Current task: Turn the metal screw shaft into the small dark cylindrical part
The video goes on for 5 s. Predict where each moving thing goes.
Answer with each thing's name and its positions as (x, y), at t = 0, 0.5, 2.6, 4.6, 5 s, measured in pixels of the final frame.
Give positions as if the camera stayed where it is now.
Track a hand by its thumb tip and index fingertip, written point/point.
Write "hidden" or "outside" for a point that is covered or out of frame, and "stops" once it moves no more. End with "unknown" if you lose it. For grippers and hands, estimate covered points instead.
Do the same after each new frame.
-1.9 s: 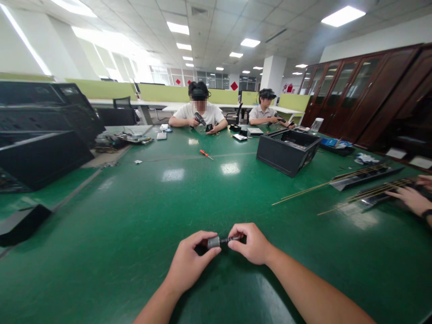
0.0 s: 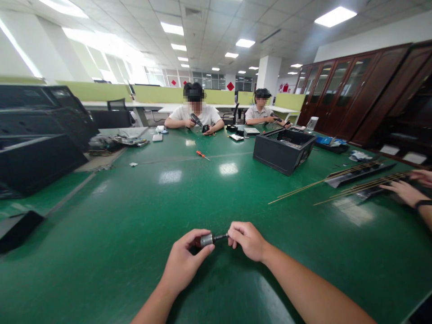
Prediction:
right hand: (228, 231)/(231, 244) (229, 227)/(231, 244) (234, 270)/(228, 261) (235, 226)/(226, 230) (235, 235)/(227, 230)

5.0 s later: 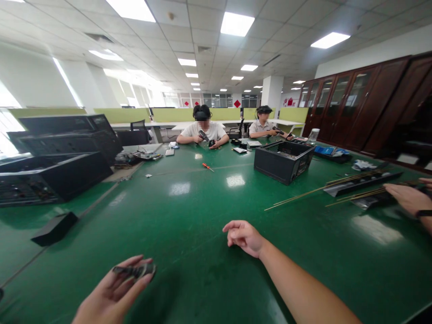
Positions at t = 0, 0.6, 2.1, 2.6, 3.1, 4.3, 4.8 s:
right hand: (231, 236)/(225, 231) (225, 246)/(221, 236) (222, 247)/(224, 244) (223, 247)/(225, 244) (223, 246)/(226, 244) stops

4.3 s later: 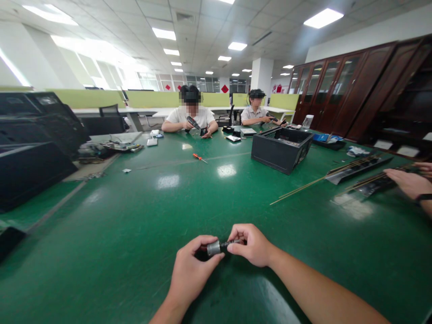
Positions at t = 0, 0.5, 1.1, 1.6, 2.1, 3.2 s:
right hand: (228, 251)/(231, 247) (229, 250)/(233, 246) (230, 249)/(233, 245) (230, 248)/(234, 244) (231, 247)/(235, 243) (235, 242)/(239, 239)

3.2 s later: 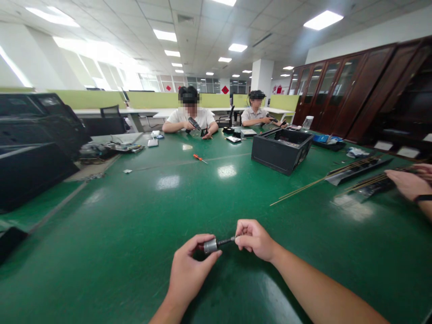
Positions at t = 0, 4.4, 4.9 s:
right hand: (235, 242)/(239, 239) (232, 246)/(225, 243) (232, 246)/(225, 243)

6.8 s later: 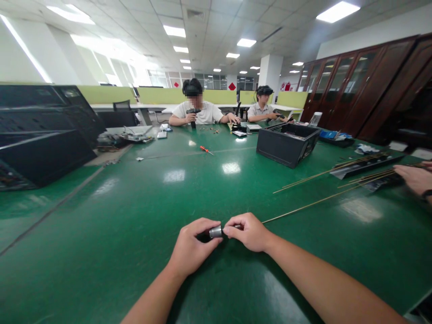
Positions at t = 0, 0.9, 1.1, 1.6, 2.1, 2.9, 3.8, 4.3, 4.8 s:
right hand: (224, 231)/(225, 237) (226, 232)/(224, 234) (227, 232)/(224, 233) (227, 232)/(224, 233) (227, 233)/(225, 231) (227, 232)/(226, 229) (229, 233)/(228, 229) stops

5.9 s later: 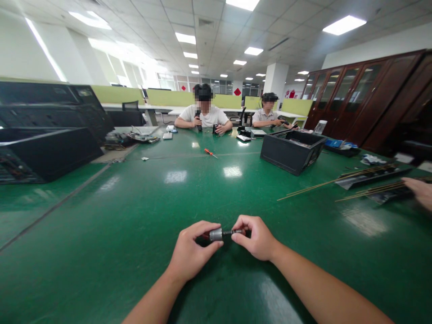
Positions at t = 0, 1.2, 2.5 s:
right hand: (233, 237)/(235, 236) (235, 234)/(237, 234) (239, 231)/(240, 230)

